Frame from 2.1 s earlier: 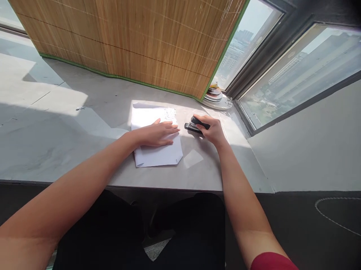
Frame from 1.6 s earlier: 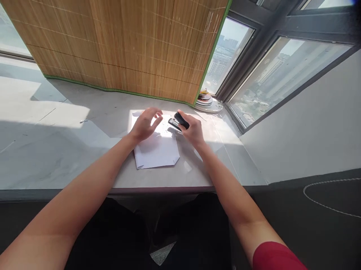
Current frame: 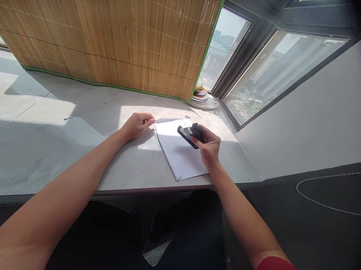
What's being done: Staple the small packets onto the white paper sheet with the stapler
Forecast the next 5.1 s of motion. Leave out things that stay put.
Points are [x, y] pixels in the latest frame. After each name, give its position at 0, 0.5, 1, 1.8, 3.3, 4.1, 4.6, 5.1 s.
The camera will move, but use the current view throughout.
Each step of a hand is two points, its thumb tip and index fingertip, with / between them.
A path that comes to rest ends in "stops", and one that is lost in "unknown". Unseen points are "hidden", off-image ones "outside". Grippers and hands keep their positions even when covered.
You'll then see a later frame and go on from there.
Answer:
black stapler with orange button: [191, 136] [217, 132] [210, 134] [207, 135] [161, 138] stops
white paper sheet: [180, 149] [178, 149] [160, 156] [157, 159] [155, 151] stops
left hand: [153, 121]/[153, 126] [158, 132]/[153, 134] [155, 140]/[155, 134] [149, 136]/[148, 130] [134, 104]/[138, 110] outside/[47, 110] [98, 93]/[99, 114] [140, 132]/[144, 129]
right hand: [194, 136]/[198, 125] [214, 130]/[224, 123] [207, 135]/[216, 125] [204, 137]/[211, 126] [185, 124]/[182, 116] [111, 118]/[111, 108] [146, 123]/[146, 110] [174, 109]/[171, 100]

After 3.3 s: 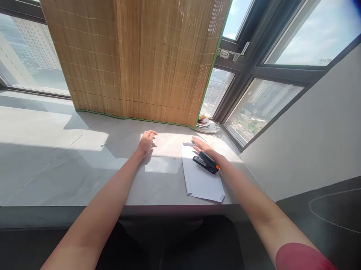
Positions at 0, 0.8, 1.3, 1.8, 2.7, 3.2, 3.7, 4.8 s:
black stapler with orange button: [206, 163] [206, 163] [206, 163] [206, 163] [206, 163] [173, 157] [174, 156] [172, 151]
left hand: [154, 133]/[156, 137] [79, 128]/[100, 140] [133, 127]/[131, 141] [157, 154]/[160, 152] [155, 154]/[158, 151] [154, 153]/[158, 151] [152, 154]/[158, 152] [154, 144]/[160, 147]
right hand: [194, 147]/[190, 140] [135, 143]/[135, 136] [161, 147]/[161, 135] [184, 135]/[181, 128] [192, 146]/[186, 146] [177, 160]/[174, 152] [186, 152]/[182, 152] [177, 156]/[171, 153]

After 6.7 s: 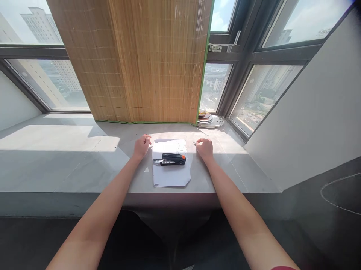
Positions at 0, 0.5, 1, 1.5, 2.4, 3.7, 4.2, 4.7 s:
black stapler with orange button: [173, 159] [173, 159] [171, 159] [176, 150] [176, 152] [180, 150] [204, 153] [199, 156]
right hand: [197, 142]/[195, 143] [197, 144]/[194, 138] [174, 159]/[171, 153] [176, 153]/[175, 148] [176, 154]/[175, 149] [179, 150]/[178, 144] [203, 154]/[201, 149] [196, 155]/[194, 150]

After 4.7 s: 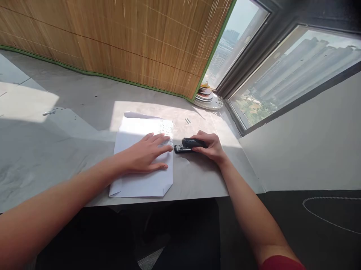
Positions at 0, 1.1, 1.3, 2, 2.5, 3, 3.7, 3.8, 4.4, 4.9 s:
black stapler with orange button: [190, 146] [186, 151] [185, 151] [187, 144] [187, 143] [185, 143] [184, 144] [183, 143] [184, 143] [191, 131]
left hand: [168, 164]/[172, 151] [167, 154]/[169, 149] [166, 152]/[169, 149] [165, 163]/[174, 155] [169, 168]/[179, 155] [170, 168]/[178, 156] [169, 167]/[178, 155] [169, 168]/[178, 155] [170, 168]/[180, 153] [169, 161]/[176, 144]
right hand: [192, 149]/[189, 140] [187, 155]/[184, 146] [187, 156]/[182, 147] [187, 147]/[182, 136] [185, 145]/[178, 135] [183, 144]/[175, 135] [183, 144]/[174, 137] [182, 145]/[174, 137] [185, 143]/[176, 137] [190, 136]/[190, 121]

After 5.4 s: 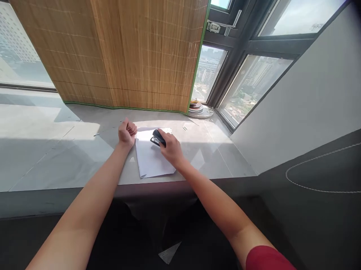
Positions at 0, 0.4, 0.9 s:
black stapler with orange button: [159, 139] [173, 145] [185, 148]
left hand: [130, 117]/[126, 131] [126, 118]/[123, 131] [132, 131]/[131, 139]
right hand: [163, 142]/[160, 129] [175, 148]/[173, 136] [185, 132]/[183, 126]

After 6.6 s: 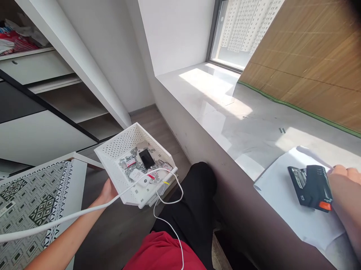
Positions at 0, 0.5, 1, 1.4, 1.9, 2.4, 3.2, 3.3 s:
black stapler with orange button: [311, 187] [311, 187] [311, 175] [330, 189] [332, 187] [341, 189] [331, 186] [328, 185]
white perforated plastic basket: [137, 165] [175, 156] stops
right hand: [327, 167]/[319, 165] [317, 164]/[336, 161] [300, 180]/[320, 169] [318, 202]/[343, 187] [334, 207]/[341, 205] [353, 207]/[355, 204] [335, 201]/[351, 200] [340, 201]/[356, 200]

